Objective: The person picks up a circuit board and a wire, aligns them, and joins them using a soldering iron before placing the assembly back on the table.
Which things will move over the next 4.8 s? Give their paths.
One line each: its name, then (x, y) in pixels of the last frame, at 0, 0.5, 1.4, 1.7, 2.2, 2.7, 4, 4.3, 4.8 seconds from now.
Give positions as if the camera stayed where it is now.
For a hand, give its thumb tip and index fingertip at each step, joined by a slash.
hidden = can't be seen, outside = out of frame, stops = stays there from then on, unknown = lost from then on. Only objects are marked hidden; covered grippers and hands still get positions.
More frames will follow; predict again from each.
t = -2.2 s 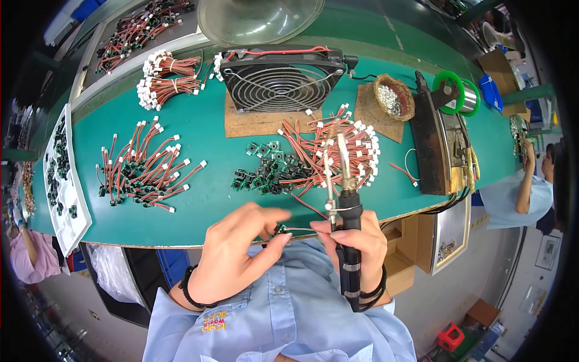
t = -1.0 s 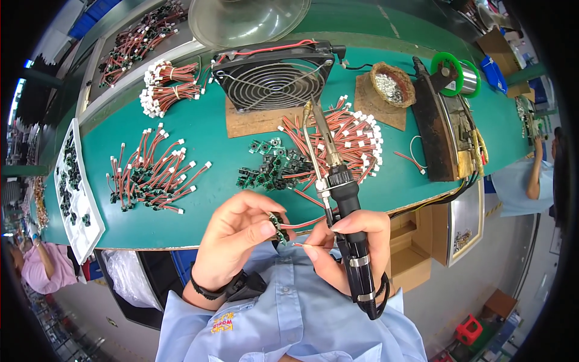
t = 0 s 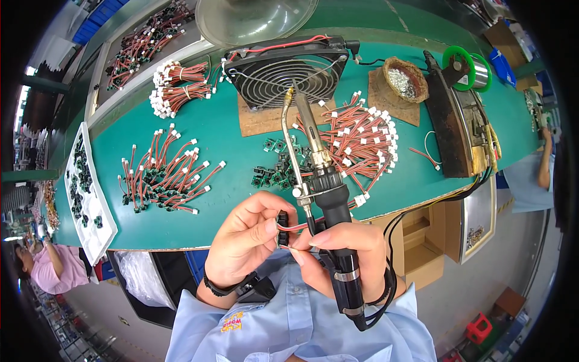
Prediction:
black soldering iron: (334, 205) (334, 202) (337, 199) (336, 197) (383, 203) (350, 262) (350, 261) (349, 263) (356, 269)
small green circuit boards: (282, 229) (283, 229) (287, 230) (287, 230) (279, 209) (269, 194) stops
red wire with white connector: (317, 222) (316, 220) (317, 222) (314, 224) (298, 189) (281, 170) stops
red wire with white connector: (289, 248) (292, 247) (300, 246) (301, 246) (321, 199) (303, 177) (301, 178) (301, 178) (308, 179)
left hand: (268, 221)/(286, 206) (269, 223)/(283, 206) (274, 227)/(285, 206) (278, 229)/(286, 214) (276, 206)/(274, 205) (269, 196)/(259, 195) (274, 202)/(262, 199) (273, 203)/(262, 200) (268, 200)/(261, 195)
right hand: (296, 254)/(318, 233) (299, 252)/(322, 228) (303, 250)/(332, 223) (303, 249)/(331, 222) (336, 243)/(363, 214) (338, 284)/(344, 270) (338, 282)/(342, 269) (336, 288)/(349, 270) (345, 289)/(352, 277)

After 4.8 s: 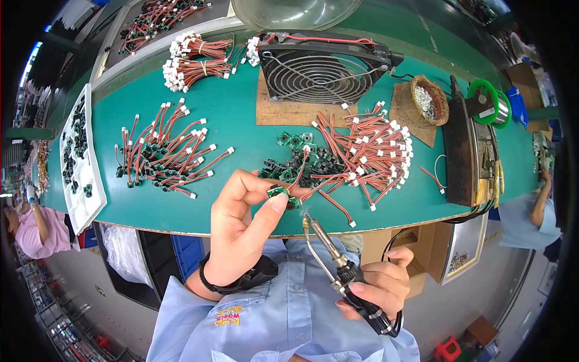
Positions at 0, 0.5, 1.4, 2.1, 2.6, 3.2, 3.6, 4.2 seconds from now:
black soldering iron: (352, 279) (430, 184) (374, 209) (372, 200) (356, 206) (353, 205) stops
small green circuit boards: (283, 195) (277, 206) hidden hidden hidden hidden hidden hidden
red wire with white connector: (301, 171) (311, 187) hidden hidden hidden hidden hidden hidden
red wire with white connector: (324, 184) (331, 207) hidden hidden hidden hidden hidden hidden
small green circuit boards: hidden hidden (261, 173) (308, 235) (304, 243) stops
red wire with white connector: hidden hidden (343, 210) (331, 238) (311, 245) stops
left hand: (280, 198)/(272, 191) (261, 202)/(266, 197) (258, 186)/(256, 168) (303, 239)/(306, 221) (297, 233)/(306, 225) (290, 237)/(306, 223) (292, 237)/(305, 224) (293, 239)/(302, 225)
right hand: (338, 296)/(348, 286) (416, 177)/(435, 157) (345, 215)/(363, 215) (331, 239)/(366, 216) (311, 254)/(348, 234) (310, 251)/(345, 232) (311, 251)/(343, 229) (312, 247)/(344, 222)

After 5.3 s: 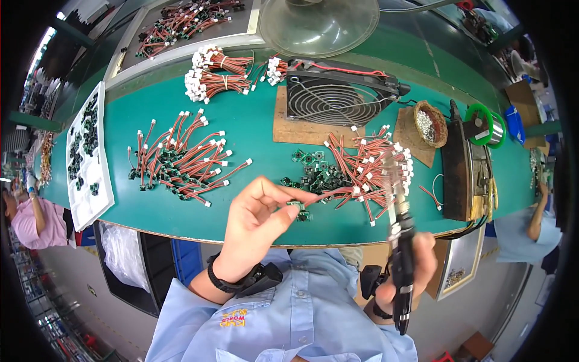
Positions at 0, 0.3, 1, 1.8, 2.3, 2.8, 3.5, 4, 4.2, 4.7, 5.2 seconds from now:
black soldering iron: (403, 243) (351, 273) (351, 268) (350, 269) (350, 270) (403, 227) (426, 227) (403, 232) (368, 228) (377, 223) (386, 223)
small green circuit boards: (299, 211) (299, 204) (302, 202) (304, 203) (304, 203) (274, 203) (317, 235) (317, 247) (317, 252) (318, 264) (323, 241)
red wire with white connector: (333, 193) (326, 184) (330, 184) (332, 185) (334, 186) (309, 183) (355, 229) (346, 242) (334, 249) (339, 272) (351, 234)
red wire with white connector: hidden hidden hidden hidden hidden (367, 206) (367, 206) (367, 206) (360, 223) (338, 265) (342, 259)
left hand: (296, 209)/(285, 203) (297, 204)/(285, 200) (301, 205)/(290, 202) (304, 206)/(294, 202) (304, 206)/(294, 202) (267, 200)/(258, 202) (311, 239)/(314, 219) (315, 245)/(321, 239) (319, 255)/(328, 250) (318, 265)/(324, 259) (316, 244)/(324, 221)
right hand: (375, 286)/(420, 242) (336, 293)/(350, 276) (336, 289)/(349, 273) (334, 290)/(347, 276) (334, 292)/(349, 277) (378, 220)/(403, 210) (382, 238)/(422, 231) (365, 249)/(398, 236) (339, 256)/(357, 242) (341, 268)/(373, 239) (345, 261)/(383, 236)

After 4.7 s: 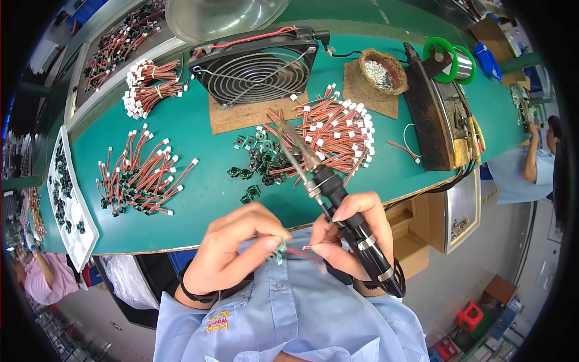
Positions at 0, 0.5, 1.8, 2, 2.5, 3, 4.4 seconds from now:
black soldering iron: (336, 195) (346, 192) (321, 195) (322, 196) (317, 196) (316, 196) (344, 185)
small green circuit boards: (280, 252) (277, 227) (271, 227) (270, 227) (268, 227) (270, 229) (273, 224)
red wire with white connector: (306, 256) (307, 212) (298, 214) (297, 214) (291, 217) (289, 220) (295, 204)
red wire with white connector: (310, 247) (313, 239) (275, 246) (275, 246) (273, 246) (275, 248) (312, 230)
left hand: (280, 252)/(285, 245) (270, 231)/(273, 204) (259, 221)/(272, 205) (259, 222)/(269, 205) (257, 224)/(265, 208) (258, 225)/(268, 210) (266, 229)/(274, 210)
right hand: (308, 251)/(333, 214) (309, 243)/(344, 209) (281, 251)/(317, 220) (281, 251)/(317, 220) (283, 251)/(308, 218) (281, 253)/(313, 217) (300, 236)/(330, 201)

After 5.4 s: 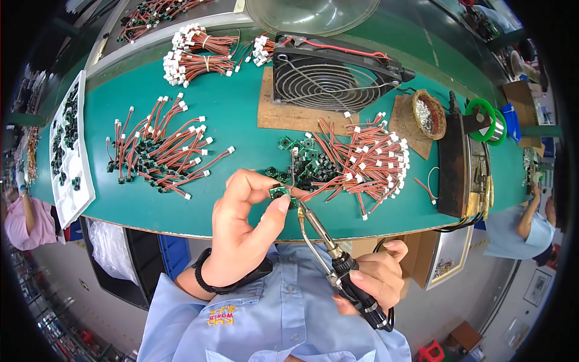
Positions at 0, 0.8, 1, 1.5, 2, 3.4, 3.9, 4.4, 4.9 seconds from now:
black soldering iron: (346, 270) (344, 272) (344, 274) (347, 282) (406, 220) (376, 216) (376, 213) (368, 218) (366, 218)
small green circuit boards: (283, 195) (286, 197) (286, 198) (284, 199) (175, 178) hidden hidden hidden hidden
red wire with white connector: (293, 170) (294, 170) (293, 171) (293, 174) (187, 165) hidden hidden hidden hidden
red wire with white connector: (323, 186) (324, 186) (324, 187) (328, 189) (207, 162) hidden hidden hidden hidden
small green circuit boards: hidden hidden hidden hidden (279, 201) (301, 244) (299, 242) (302, 250) (303, 250)
red wire with white connector: hidden hidden hidden hidden (360, 202) (333, 240) (331, 247) (314, 254) (316, 254)
left hand: (282, 200)/(275, 190) (282, 203)/(270, 195) (284, 203)/(270, 194) (282, 205)/(271, 192) (169, 182)/(165, 170) (301, 252)/(315, 228) (299, 245)/(306, 222) (290, 244)/(313, 228) (290, 244)/(311, 228)
right hand: (329, 292)/(346, 275) (329, 291)/(340, 280) (327, 293)/(339, 282) (331, 300)/(344, 287) (373, 221)/(395, 213) (331, 242)/(363, 228) (327, 250)/(368, 226) (311, 257)/(353, 240) (312, 261)/(348, 244)

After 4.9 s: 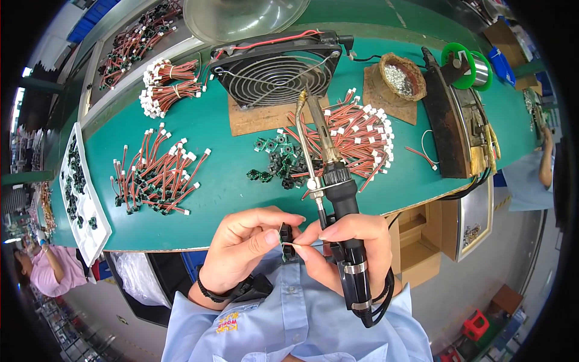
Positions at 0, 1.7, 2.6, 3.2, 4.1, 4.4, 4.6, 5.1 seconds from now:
black soldering iron: (343, 199) (340, 197) (341, 258) (340, 254) (341, 259) (341, 261) (397, 223) (414, 167)
small green circuit boards: (287, 243) (292, 251) (266, 199) (270, 197) (270, 197) (268, 198) (270, 212) (273, 231)
red wire with white connector: (295, 244) (308, 248) (288, 171) (290, 171) (291, 171) (290, 173) (300, 185) (310, 214)
left hand: (272, 238)/(294, 220) (282, 251)/(294, 237) (266, 201)/(255, 196) (273, 202)/(263, 198) (273, 201)/(262, 199) (269, 203)/(259, 199) (264, 206)/(260, 203) (265, 221)/(264, 219)
right hand: (299, 252)/(324, 229) (308, 251)/(331, 219) (330, 280)/(340, 266) (329, 280)/(341, 257) unknown

